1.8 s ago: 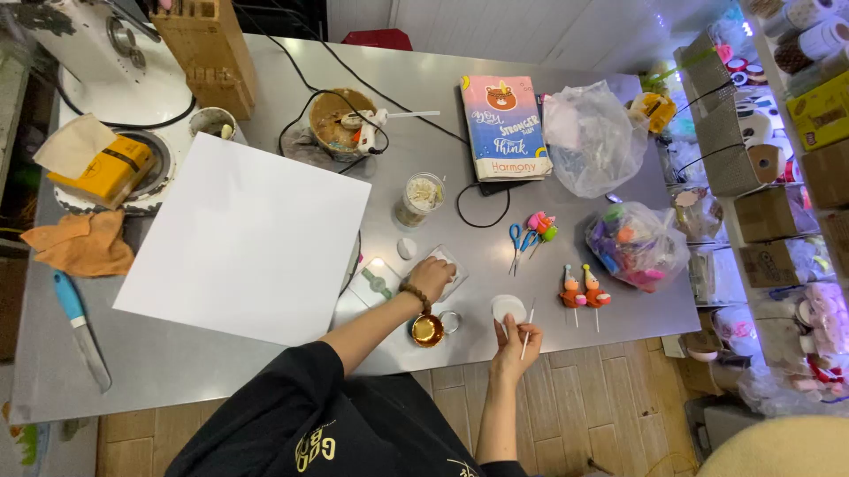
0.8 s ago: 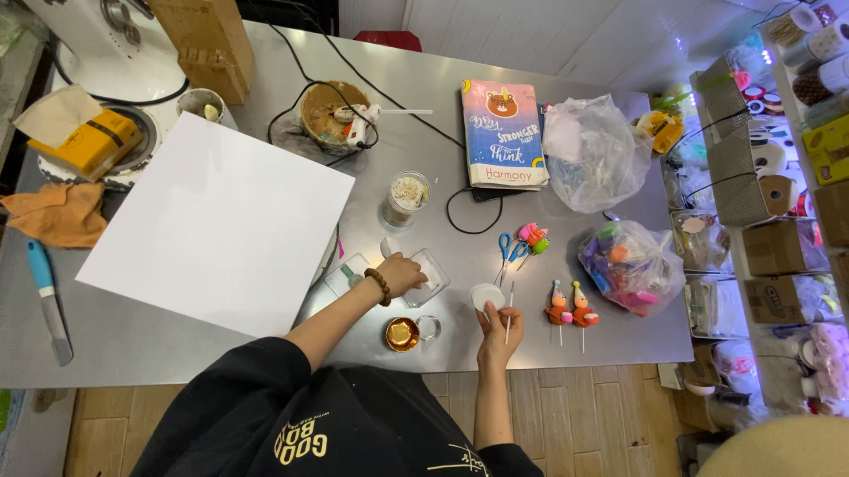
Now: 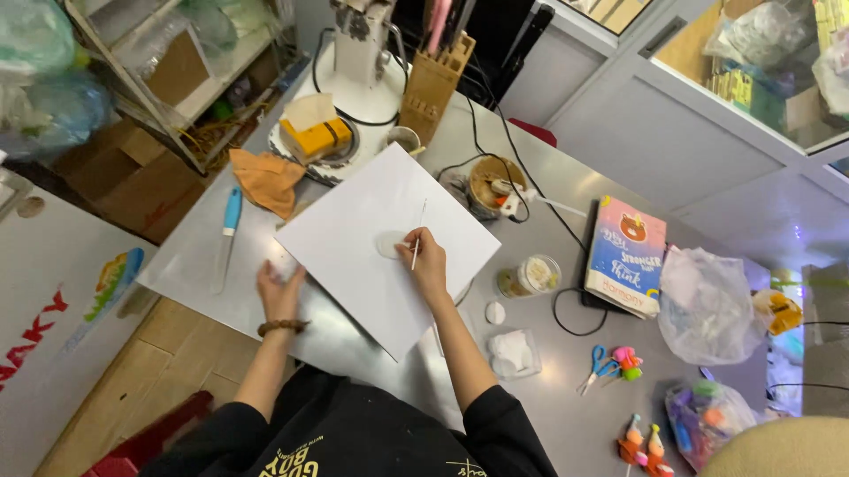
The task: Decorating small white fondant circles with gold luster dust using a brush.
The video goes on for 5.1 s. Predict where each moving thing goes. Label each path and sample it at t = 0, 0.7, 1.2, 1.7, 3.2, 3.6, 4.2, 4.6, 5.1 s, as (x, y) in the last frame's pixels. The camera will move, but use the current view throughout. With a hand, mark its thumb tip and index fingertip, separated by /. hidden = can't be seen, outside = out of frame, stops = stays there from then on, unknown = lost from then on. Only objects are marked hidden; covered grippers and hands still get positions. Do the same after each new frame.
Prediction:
large white square board: (389, 249) (384, 238) (363, 279) stops
thin white paintbrush: (417, 246) (514, 327) (505, 310) (529, 349) (568, 380) (562, 369) (555, 341) (561, 338) (587, 352)
clear plastic fondant tub: (511, 352) (511, 352) (511, 352) (511, 352) (516, 339) (509, 330) (516, 333) (524, 332) (525, 335)
white fondant circle: (390, 244) (374, 274) stops
left hand: (307, 266)/(267, 264) (341, 290)/(338, 286) (270, 340)/(278, 333) (457, 361)/(484, 323) (522, 318)/(521, 317) (526, 304)/(521, 302) (519, 325)/(517, 328) (514, 331)/(516, 327) (533, 310)/(531, 306)
right hand: (395, 247)/(406, 242) (491, 316)/(507, 320) (489, 303)/(505, 305) (521, 336)/(523, 345) (547, 369)/(553, 371) (545, 359)/(554, 360) (551, 339)/(552, 342) (554, 338)/(558, 340) (570, 339)/(581, 345)

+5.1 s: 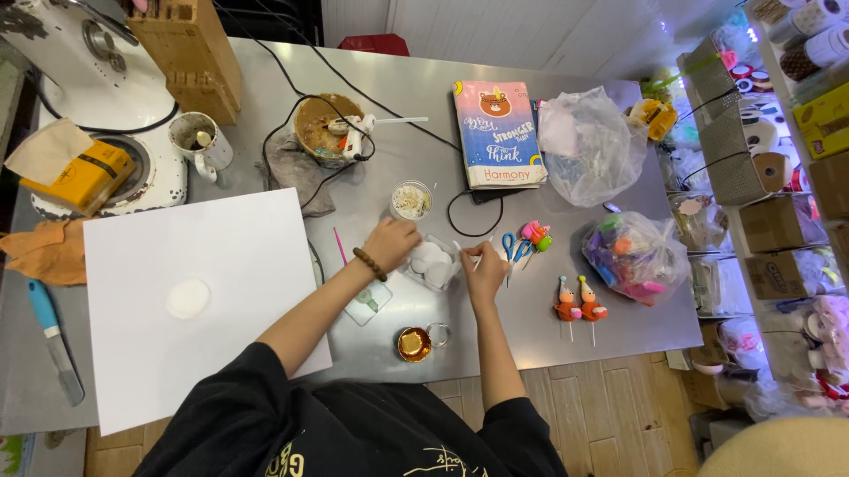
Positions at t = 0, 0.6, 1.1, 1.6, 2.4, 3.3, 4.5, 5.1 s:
thin white paintbrush: (480, 258) (487, 272) (487, 297) (470, 260) (445, 262) (350, 323) (374, 335) (410, 335)
white fondant circle: (188, 298) (188, 298) (188, 298) (188, 298) hidden (201, 298) (212, 298) (212, 248)
stack of white fondant circles: hidden hidden hidden (321, 233) (243, 250) stops
left hand: (418, 243)/(414, 241) (423, 260)/(427, 259) (437, 274)/(442, 266) (318, 234)/(315, 216) (216, 292)/(190, 272) (217, 310)/(200, 284) (221, 291)/(202, 268) (252, 301)/(251, 288)
right hand: (461, 254)/(472, 255) (467, 255)/(479, 260) (466, 289)/(476, 289) (440, 271)/(461, 265) (419, 263)/(441, 262) (317, 324)/(333, 316) (347, 368)/(359, 366) (373, 370)/(381, 367)

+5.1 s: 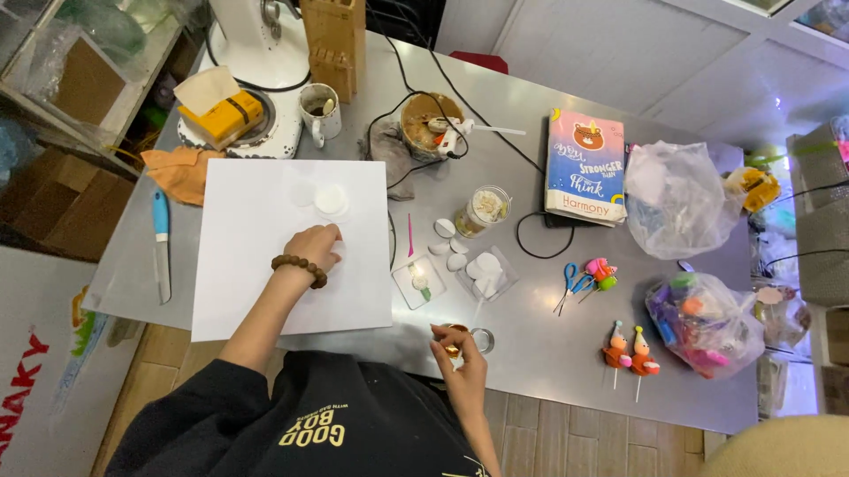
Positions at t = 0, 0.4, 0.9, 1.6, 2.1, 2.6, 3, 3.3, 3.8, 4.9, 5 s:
thin white paintbrush: (474, 325) (526, 364) (542, 394) (545, 411) (464, 357) (473, 353) (487, 364) (409, 343) (305, 290) (349, 296) (353, 301)
small round silver lid: (482, 341) (482, 341) (482, 341) (383, 306) (292, 273) (272, 251) stops
small gold dust jar: (454, 341) (454, 341) (454, 341) (454, 341) (455, 334) (443, 323) stops
white fondant circle: (304, 193) (304, 193) (304, 193) (304, 193) (304, 193) (304, 193) (320, 209) (289, 233) (281, 269) (317, 272) (317, 272)
stack of white fondant circles: (330, 199) (330, 199) (330, 199) (330, 199) (330, 199) (330, 199) (330, 199) (330, 199) (330, 199) (330, 199) (350, 224)
left hand: (332, 256)/(333, 244) (508, 280)/(522, 256) (510, 273)/(508, 270) (501, 313)/(520, 283) (304, 288)/(293, 246) (298, 252)/(295, 213) (324, 226)/(328, 199) (290, 261)/(304, 217) (284, 279)/(278, 259) (335, 245)/(351, 206) (345, 247)/(379, 221)
right hand: (431, 348)/(439, 347) (484, 371)/(491, 378) (504, 392)/(507, 397) (539, 394)/(549, 401) (440, 348)/(476, 326) (475, 335)/(467, 340) (489, 335)/(469, 338) (413, 312)/(398, 306) (278, 275)/(295, 281) (322, 284)/(350, 284) (327, 287)/(354, 287)

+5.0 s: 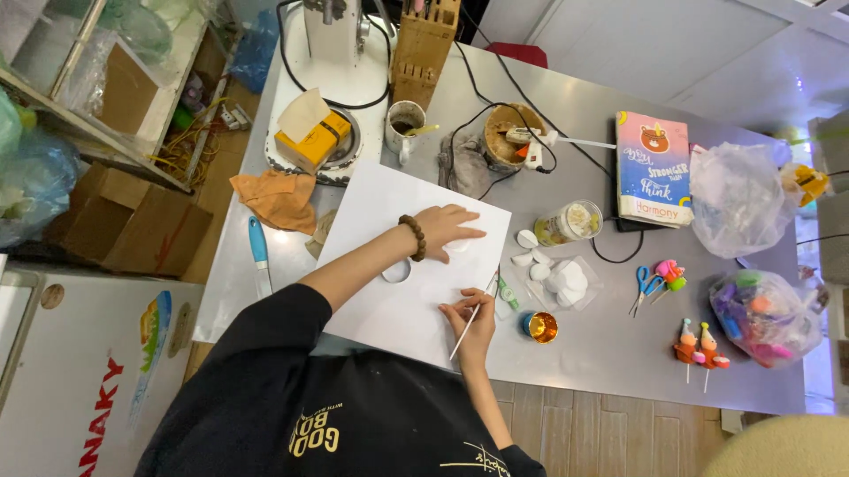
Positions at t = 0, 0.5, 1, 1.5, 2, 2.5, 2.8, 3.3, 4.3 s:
thin white paintbrush: (471, 318) (471, 320) (473, 319) (475, 320) (476, 321) (495, 269) (509, 269) (506, 246) (482, 253)
stack of white fondant circles: (456, 238) (437, 231) (437, 231) (437, 231) (442, 236) (443, 234) (441, 232) (437, 232) (435, 237)
left hand: (445, 260)/(482, 233) (416, 228)/(428, 201) (386, 196)/(392, 181) (424, 214)/(431, 197) (448, 232)/(457, 221) (453, 225)/(454, 217) (450, 229)/(449, 217) (455, 219)/(447, 211) (456, 196)/(434, 219)
right hand: (441, 305)/(470, 304) (445, 301)/(466, 303) (447, 300)/(465, 301) (449, 301)/(464, 302) (453, 298)/(466, 300) (474, 246)/(492, 233) (490, 243)/(504, 239) (480, 224)/(500, 211) (449, 240)/(467, 238)

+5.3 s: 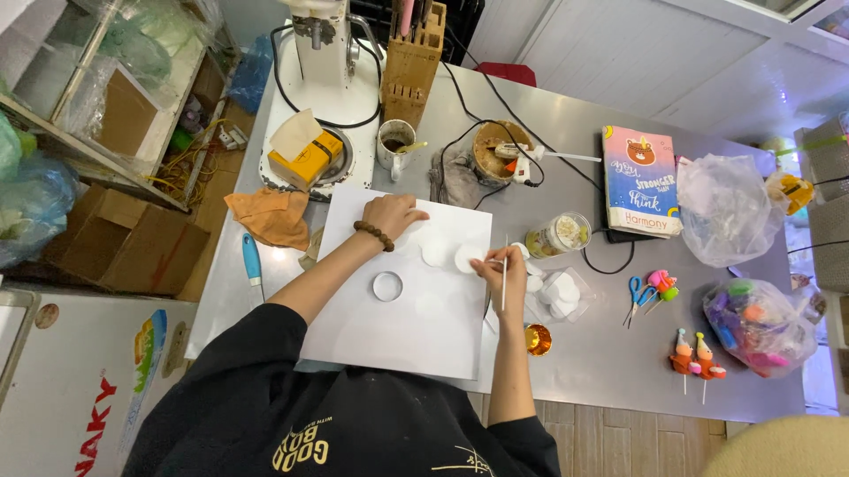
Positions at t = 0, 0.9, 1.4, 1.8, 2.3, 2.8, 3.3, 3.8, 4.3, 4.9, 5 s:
thin white paintbrush: (504, 276) (481, 267) (483, 251) (449, 230) (450, 285) (429, 306) (427, 304) (425, 305) (421, 308) (507, 270) (495, 264)
white fondant circle: (470, 258) hidden hidden hidden hidden (462, 285) stops
white fondant circle: hidden (428, 217) (398, 207) (390, 210) (388, 253) (387, 298) (388, 298) (391, 297) (392, 292) (423, 301) (423, 301)
left hand: (427, 214)/(409, 214) (429, 233)/(429, 220) (396, 227)/(396, 200) (396, 228)/(389, 198) (396, 252)/(397, 250) (378, 301)/(369, 285) (377, 299)/(369, 285) (388, 295)/(383, 294) (384, 290)/(377, 290) (372, 298)/(370, 298) (374, 297)/(374, 296)
right hand: (470, 261)/(496, 258) (451, 256)/(470, 252) (458, 243)/(479, 238) (424, 239)/(449, 223) (417, 269)/(444, 271) (398, 293)/(423, 295) (398, 291)/(423, 293) (396, 295)/(417, 298) (395, 295)/(410, 305) (489, 261)/(505, 262) (477, 250)/(493, 248)

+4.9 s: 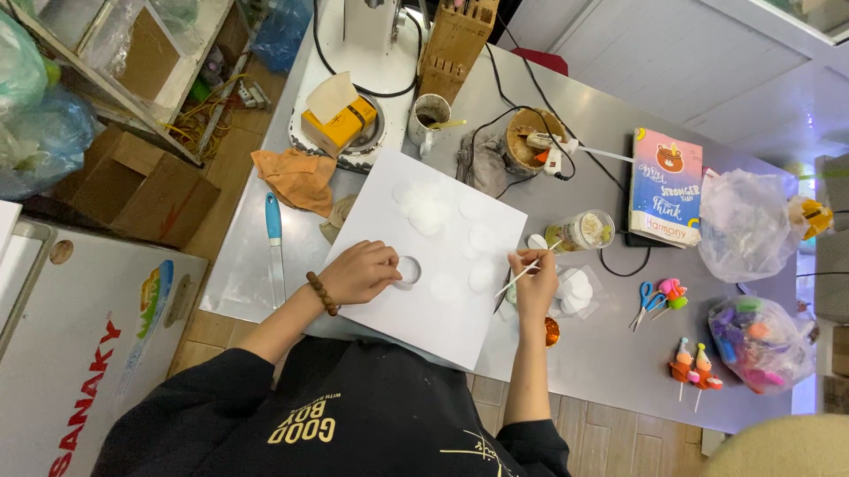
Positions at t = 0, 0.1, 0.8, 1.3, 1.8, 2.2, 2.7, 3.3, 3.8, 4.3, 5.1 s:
large white square board: (424, 258) (424, 258) (424, 258) (424, 258) (424, 258) (424, 258) (424, 258) (427, 262) (439, 287) (460, 289) (460, 289)
thin white paintbrush: (527, 269) (515, 261) (484, 237) (466, 239) (490, 248) (515, 298) (522, 295) (520, 302) (539, 308) (552, 317) (499, 307)
small round silver lid: (406, 270) (406, 270) (406, 270) (406, 270) (406, 270) (406, 270) (406, 270) (406, 270) (406, 270) (406, 270) (437, 299)
stack of white fondant circles: (424, 212) (424, 212) (429, 221) (430, 214) (434, 215) (446, 213) (452, 223) (452, 223) (452, 223) (486, 253) (460, 245)
white fondant circle: (483, 277) (483, 277) hidden hidden hidden (482, 286) (483, 278) (490, 269) (505, 276) (521, 280) (456, 305)
left hand: (391, 280)/(389, 280) (393, 280)/(393, 279) (425, 252)/(430, 186) (408, 242)/(419, 201) (416, 221)/(417, 197) (420, 220)/(422, 202) (400, 218)/(391, 186) (391, 209)/(377, 185) (400, 245)/(387, 230) (443, 275)/(464, 241) (437, 313)/(427, 304)
right hand: (509, 257)/(526, 260) (499, 245)/(515, 245) (473, 224)/(476, 214) (445, 241)/(457, 215) (470, 233)/(478, 225) (486, 295)/(505, 288) (492, 284)/(515, 282) (497, 276)/(516, 285) (513, 282)/(533, 291) (528, 289)/(547, 300) (465, 307)/(486, 299)

